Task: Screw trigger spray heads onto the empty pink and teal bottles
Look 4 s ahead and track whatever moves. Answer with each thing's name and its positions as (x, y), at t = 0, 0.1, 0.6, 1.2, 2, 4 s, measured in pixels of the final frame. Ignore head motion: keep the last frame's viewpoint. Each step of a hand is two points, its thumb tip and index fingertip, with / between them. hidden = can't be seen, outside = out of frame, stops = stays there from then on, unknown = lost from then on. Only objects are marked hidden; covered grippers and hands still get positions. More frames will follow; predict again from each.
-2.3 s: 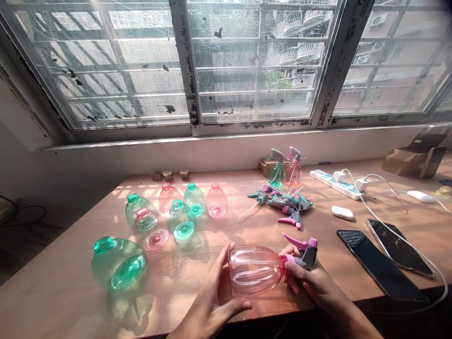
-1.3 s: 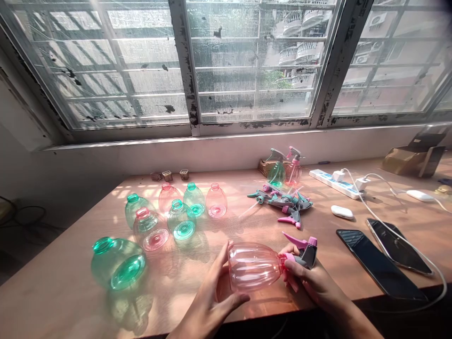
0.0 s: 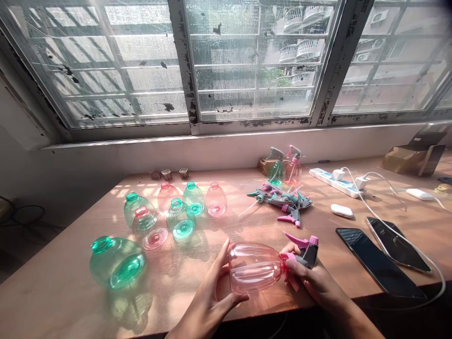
right hand: (284, 259)/(285, 265) (284, 259)/(285, 265) (283, 261)/(285, 267) (284, 255)/(285, 262) (283, 257)/(284, 261) (283, 270)/(277, 265)

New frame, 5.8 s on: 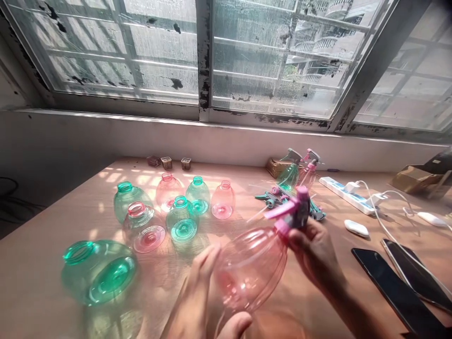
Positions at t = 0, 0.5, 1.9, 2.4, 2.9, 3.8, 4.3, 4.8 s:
clear pink bottle: (250, 268) (267, 174) (275, 175) stops
pink and grey trigger spray head: (294, 212) (273, 154) (281, 152) stops
clear teal bottle: (99, 271) (99, 271) (99, 271) (99, 271) (133, 310) (241, 281) (238, 279) (249, 282)
teal and grey trigger spray head: (269, 199) (269, 199) (269, 199) (265, 200) (268, 211) (351, 253) (355, 258) (298, 268)
left hand: (238, 310)/(222, 250) (249, 324)/(247, 283) unknown
right hand: (282, 228)/(277, 227) (268, 160)/(275, 161) (274, 207)/(272, 203) (263, 198)/(264, 192) (260, 216)/(262, 211) (342, 247)/(349, 254) (346, 249)/(348, 252) (286, 287)/(278, 262)

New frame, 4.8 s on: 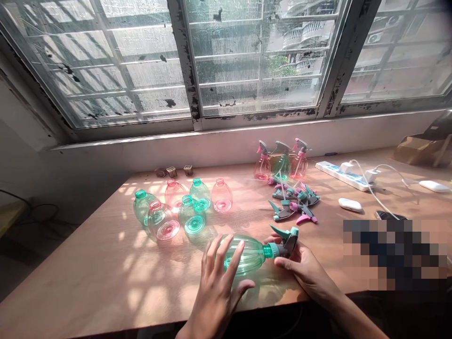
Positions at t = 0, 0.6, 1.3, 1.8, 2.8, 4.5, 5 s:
clear teal bottle: (242, 255) (241, 257) (243, 257) (241, 259) (242, 262) (220, 224) (222, 216)
teal and grey trigger spray head: (286, 243) (289, 246) (294, 249) (294, 255) (295, 254) (306, 255) (311, 246)
left hand: (246, 278)/(244, 246) (237, 275)/(220, 231) (237, 275)/(220, 237) (238, 276)/(220, 235) (235, 281)/(220, 237) unknown
right hand: (273, 257)/(270, 240) (271, 256)/(270, 251) (273, 257)/(272, 254) (270, 264)/(270, 256) (273, 261)/(270, 253) (259, 236)/(261, 222) (265, 228)/(266, 215)

